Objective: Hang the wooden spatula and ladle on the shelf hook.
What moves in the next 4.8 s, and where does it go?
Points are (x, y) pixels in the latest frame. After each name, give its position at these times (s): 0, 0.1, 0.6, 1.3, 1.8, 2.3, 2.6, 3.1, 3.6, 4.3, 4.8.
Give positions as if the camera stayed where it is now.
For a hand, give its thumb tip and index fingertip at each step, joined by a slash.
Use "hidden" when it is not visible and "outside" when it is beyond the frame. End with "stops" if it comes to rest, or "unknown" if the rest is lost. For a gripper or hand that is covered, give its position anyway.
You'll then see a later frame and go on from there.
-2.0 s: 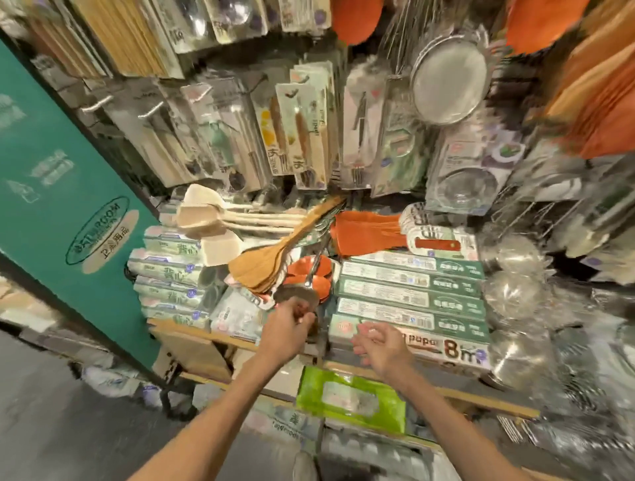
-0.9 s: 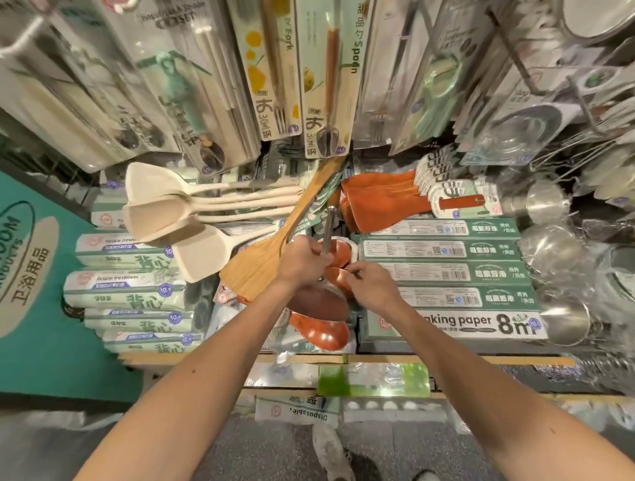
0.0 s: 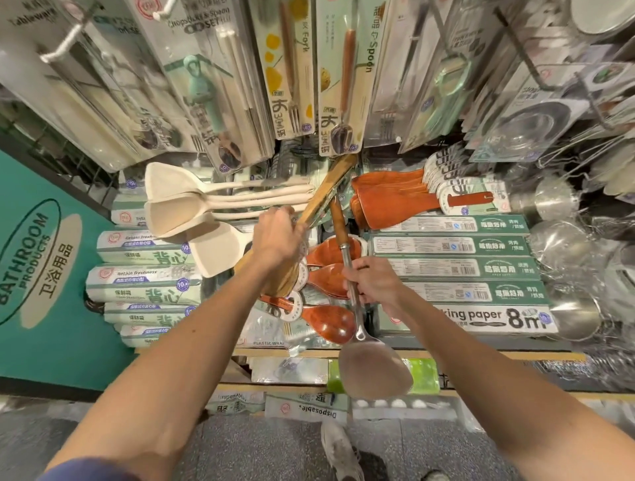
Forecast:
metal spatula with wooden handle: (352, 293) (354, 295) (368, 292) (404, 317) (551, 391) outside hidden hidden hidden outside outside
light wooden spatula: (299, 228) (301, 224) (303, 220) (310, 249) (401, 324) outside outside outside outside hidden hidden
light wooden spatula: (296, 232) (298, 228) (300, 224) (303, 250) (393, 331) outside outside outside outside hidden hidden
wooden spatula with white tag: hidden hidden hidden (327, 271) (342, 255) stops
left hand: (304, 223)/(295, 219) (315, 227)/(297, 227) (309, 222)/(303, 220) (333, 258)/(317, 261) (438, 322)/(422, 359) outside unknown
right hand: (343, 270)/(344, 274) (344, 270)/(345, 279) (355, 267)/(360, 266) (395, 285)/(395, 288) (534, 346)/(529, 344) outside unknown

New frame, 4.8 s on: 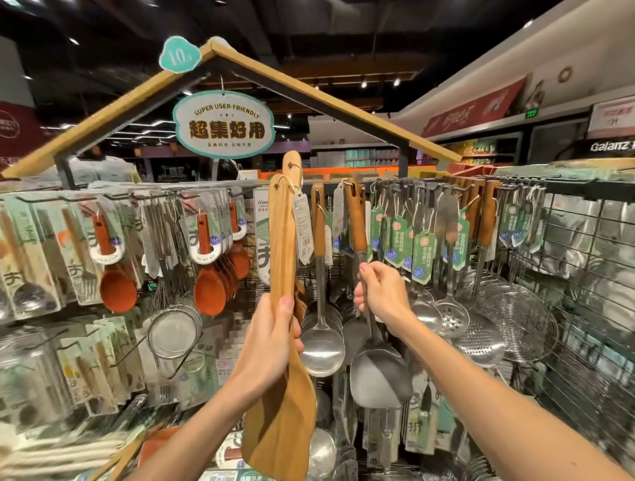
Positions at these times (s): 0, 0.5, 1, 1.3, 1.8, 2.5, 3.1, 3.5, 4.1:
metal spatula with wooden handle: (367, 296) (368, 296) (369, 297) (371, 296) (370, 297) (369, 280) (358, 280) stops
light wooden spatula: (290, 312) (288, 316) (287, 312) (292, 311) (293, 316) (293, 325) (261, 401) (224, 410) (156, 417)
light wooden spatula: (281, 325) (280, 328) (278, 326) (282, 326) (284, 329) (285, 333) (249, 413) (137, 449) (111, 419)
left hand: (287, 292)/(291, 311) (286, 295)/(290, 314) (287, 294)/(290, 313) (288, 297)/(293, 314) (289, 297)/(294, 315) (291, 305)/(298, 320) (255, 414)/(265, 425) (147, 411)/(162, 417) (116, 380)/(129, 391)
right hand: (363, 263)/(357, 279) (368, 269)/(361, 285) (369, 269)/(361, 285) (369, 270)/(362, 286) (368, 268)/(362, 284) (369, 267)/(372, 271) (256, 387)/(249, 400) (226, 382)/(219, 403) (175, 383)/(166, 422)

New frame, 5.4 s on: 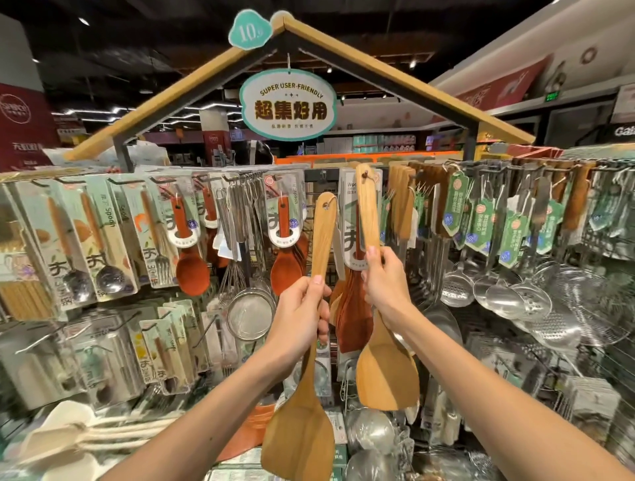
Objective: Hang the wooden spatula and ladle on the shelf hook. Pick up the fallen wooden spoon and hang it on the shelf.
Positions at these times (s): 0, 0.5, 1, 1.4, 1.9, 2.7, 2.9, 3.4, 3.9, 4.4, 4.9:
light wooden spatula: (376, 288) (356, 256) (357, 252) (366, 279) (366, 279) (366, 279) (366, 279) (366, 279) (366, 279) hidden hidden
light wooden spatula: (311, 332) (303, 332) (307, 327) (332, 312) (363, 290) (364, 263) (362, 257) (366, 257) (366, 257) hidden hidden
wooden spatula with green tag: (138, 478) (138, 478) (138, 478) (138, 478) (138, 478) (138, 478) (138, 478) (138, 478) (138, 478) (144, 466) (146, 474)
left hand: (319, 275)/(331, 294) (311, 277)/(322, 296) (313, 275)/(326, 295) (333, 264)/(337, 268) (364, 189)/(361, 182) (373, 195)/(360, 194) (370, 201)/(355, 207) (330, 343)/(304, 354) outside (130, 480)/(123, 478) (145, 471)/(132, 480)
right hand: (370, 243)/(361, 258) (357, 243)/(350, 251) (356, 241)/(357, 252) (329, 306)/(329, 304) (356, 285)/(353, 301) (357, 266)/(356, 270) (356, 265)/(354, 276) (347, 388)/(360, 393) outside outside (159, 477)/outside

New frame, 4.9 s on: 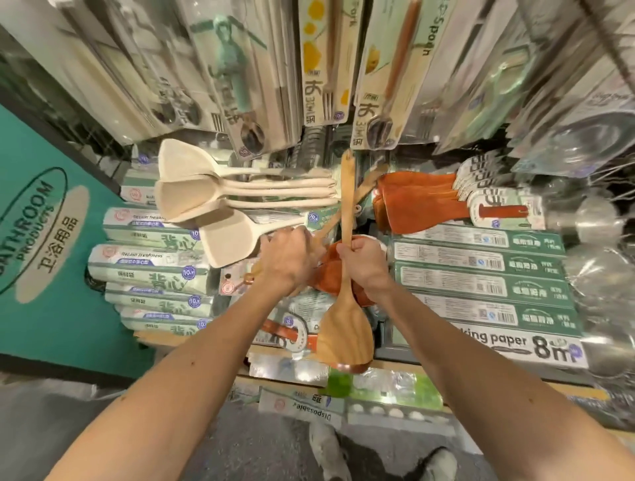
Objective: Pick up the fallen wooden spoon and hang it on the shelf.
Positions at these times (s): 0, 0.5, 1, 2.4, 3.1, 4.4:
wooden spatula with white tag: (347, 263) (358, 249) (381, 255) outside (243, 455) hidden
wooden spatula with green tag: (316, 238) (351, 264) (379, 271) outside (232, 469) hidden
red-brown wooden rice spoon on card: (296, 336) (296, 336) (296, 336) (296, 336) outside outside
red-brown wooden ladle on card: hidden hidden (313, 268) outside (238, 473) hidden
left hand: (323, 239)/(306, 245) (340, 270)/(338, 279) (322, 298)/(328, 271) outside outside/(217, 469) unknown
right hand: (340, 245)/(339, 260) (342, 243)/(346, 245) (371, 255)/(371, 260) outside (234, 477)/(241, 475) unknown

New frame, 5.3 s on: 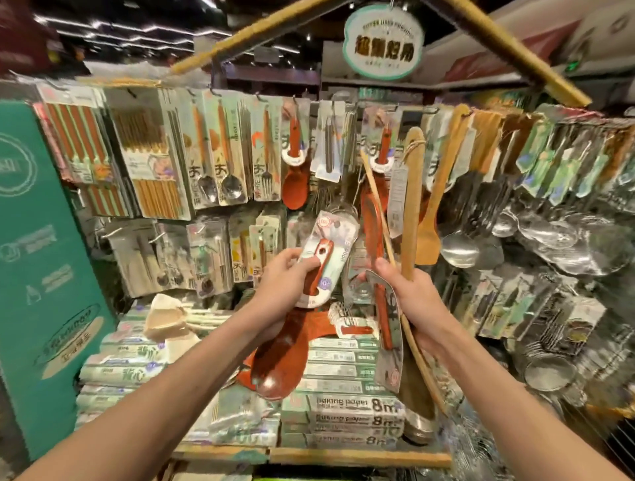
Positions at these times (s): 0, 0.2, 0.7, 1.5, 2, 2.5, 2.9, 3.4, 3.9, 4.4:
wooden spatula with white tag: (409, 273) (430, 239) (439, 183) (436, 199) (449, 206) (452, 203) (451, 202) (440, 195) (441, 198) (447, 198)
wooden spatula with green tag: (397, 278) (419, 251) (427, 196) (426, 210) (439, 213) (442, 213) (439, 211) (430, 208) (430, 207) (435, 210)
red-brown wooden rice spoon on card: (303, 303) (313, 276) (298, 224) (320, 264) (356, 256) (361, 246) (330, 238) (278, 168) (290, 165) (282, 161)
red-brown wooden ladle on card: (382, 283) (403, 253) (414, 198) (411, 214) (423, 220) (426, 217) (424, 220) (414, 214) (416, 217) (421, 215)
left hand: (316, 257)/(318, 257) (325, 230)/(326, 239) (299, 190)/(298, 188) (335, 222)/(331, 229) (359, 218)/(355, 225) (366, 210)/(360, 213) (331, 204)/(331, 208) (272, 130)/(271, 132) (291, 123)/(284, 126) (293, 121)/(287, 125)
right hand: (375, 259)/(363, 266) (399, 231)/(387, 240) (408, 176)/(397, 192) (412, 193)/(402, 200) (425, 199)/(414, 206) (430, 194)/(413, 202) (426, 199)/(408, 208) (415, 192)/(402, 199) (418, 196)/(403, 205) (420, 193)/(407, 202)

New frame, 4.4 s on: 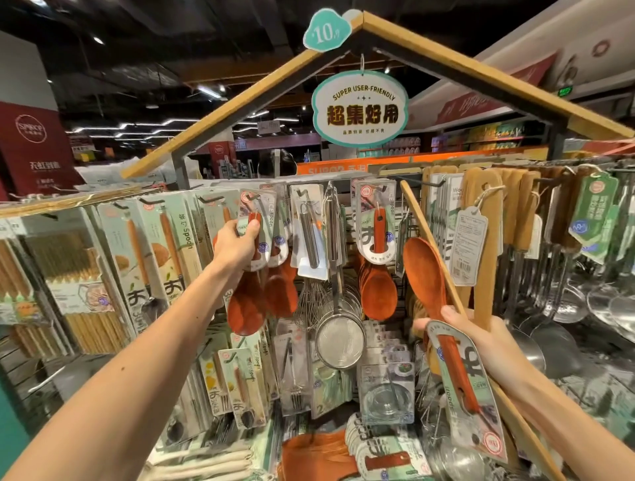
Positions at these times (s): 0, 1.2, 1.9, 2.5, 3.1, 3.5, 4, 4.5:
wooden spatula with white tag: (484, 312) (523, 313) (572, 321) (564, 312) (548, 318) (466, 388) (435, 416) (475, 419)
wooden spatula with green tag: (468, 332) (506, 335) (556, 337) (545, 329) (530, 335) (438, 379) (407, 399) (451, 412)
red-brown wooden rice spoon on card: (249, 266) (321, 282) (375, 262) (370, 262) (382, 256) stops
red-brown wooden ladle on card: (449, 342) (480, 343) (527, 353) (521, 350) (508, 355) (429, 410) (351, 442) (379, 452)
red-brown wooden rice spoon on card: (277, 253) (362, 282) (408, 262) (391, 259) (380, 258) stops
left hand: (254, 217)/(250, 221) (342, 222)/(345, 221) (396, 203)/(396, 209) (380, 211)/(379, 217) (392, 271)/(358, 247) (408, 328)/(417, 344) (352, 360)/(356, 362) (363, 351)/(364, 346)
right hand: (440, 308)/(421, 317) (474, 305)/(452, 320) (522, 310)/(493, 322) (518, 308)/(487, 314) (501, 317)/(474, 331) (422, 397)/(399, 379) (385, 420)/(374, 418) (414, 421)/(408, 410)

